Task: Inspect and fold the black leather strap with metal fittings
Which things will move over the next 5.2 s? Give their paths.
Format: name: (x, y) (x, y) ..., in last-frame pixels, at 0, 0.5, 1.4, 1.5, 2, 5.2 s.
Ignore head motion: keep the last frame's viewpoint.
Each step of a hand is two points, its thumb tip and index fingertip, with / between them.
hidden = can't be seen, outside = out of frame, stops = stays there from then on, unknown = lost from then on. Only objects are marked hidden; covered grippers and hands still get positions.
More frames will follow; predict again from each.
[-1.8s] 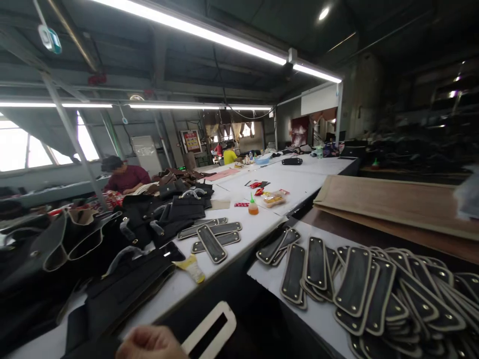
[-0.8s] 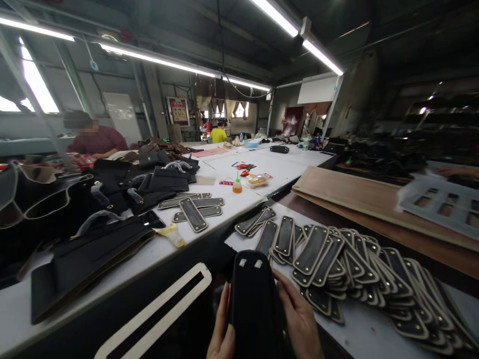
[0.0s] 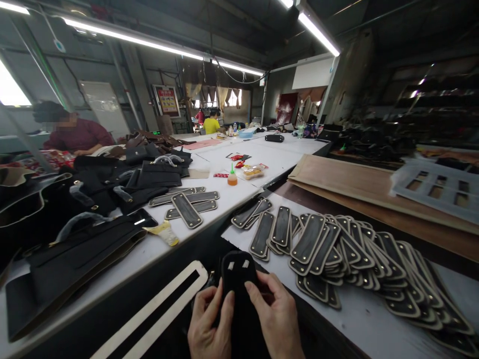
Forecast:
black leather strap with metal fittings: (239, 302) (239, 296) (231, 295) (230, 296) (226, 299) (228, 314)
left hand: (231, 295)/(225, 280) (231, 284)/(227, 277) (217, 272)/(216, 256) (212, 263)/(218, 252) (212, 262)/(223, 261) (220, 323)/(217, 303)
right hand: (250, 280)/(248, 274) (251, 273)/(248, 276) (242, 276)/(245, 261) (240, 277)/(242, 257) (234, 269)/(230, 269) (237, 302)/(240, 278)

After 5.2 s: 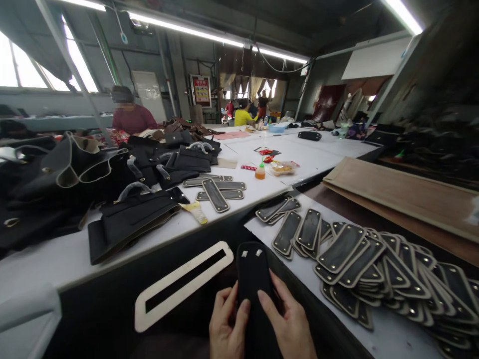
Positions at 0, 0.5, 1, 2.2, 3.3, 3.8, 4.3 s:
black leather strap with metal fittings: (253, 294) (261, 273) (258, 285) (263, 270) (272, 289) (267, 311) (265, 283)
left hand: (246, 299)/(242, 282) (250, 273)/(245, 256) (241, 259)/(243, 245) (242, 254)/(264, 259) (271, 272)/(275, 270) (263, 264)/(264, 262) (267, 263)/(269, 262)

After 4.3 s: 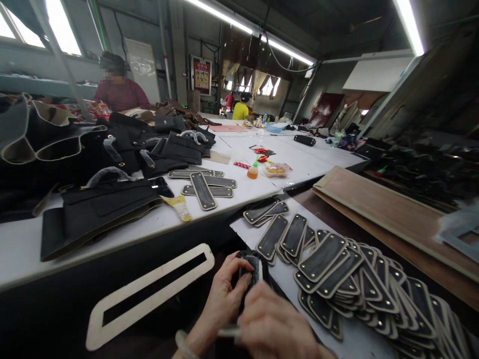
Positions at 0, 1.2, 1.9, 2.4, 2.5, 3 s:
left hand: (250, 276)/(253, 274) (249, 281)/(237, 253) (240, 276)/(232, 253) (238, 273)/(230, 255) (231, 276)/(228, 263) (241, 275)/(236, 267)

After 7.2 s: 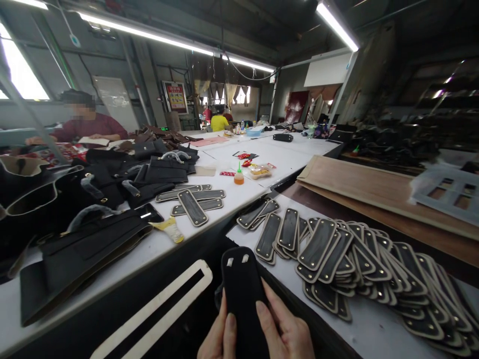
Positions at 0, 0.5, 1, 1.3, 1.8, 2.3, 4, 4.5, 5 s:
black leather strap with metal fittings: (244, 302) (240, 303) (231, 305) (231, 305) (230, 303) (229, 304) (248, 358) (247, 317) (236, 309)

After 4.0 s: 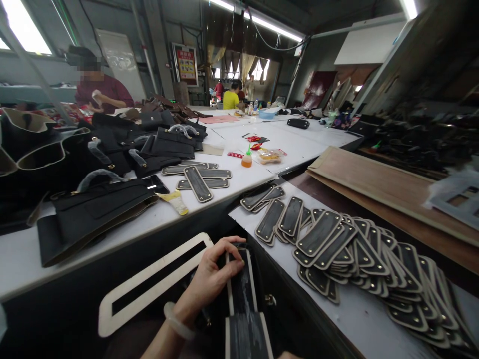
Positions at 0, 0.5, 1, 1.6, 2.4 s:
black leather strap with metal fittings: (246, 324) (249, 290) (237, 281) (235, 280) (237, 269)
left hand: (243, 260)/(240, 263) (238, 251)/(238, 257) (231, 250)/(232, 254) (231, 240)/(233, 236) (230, 246)/(233, 237)

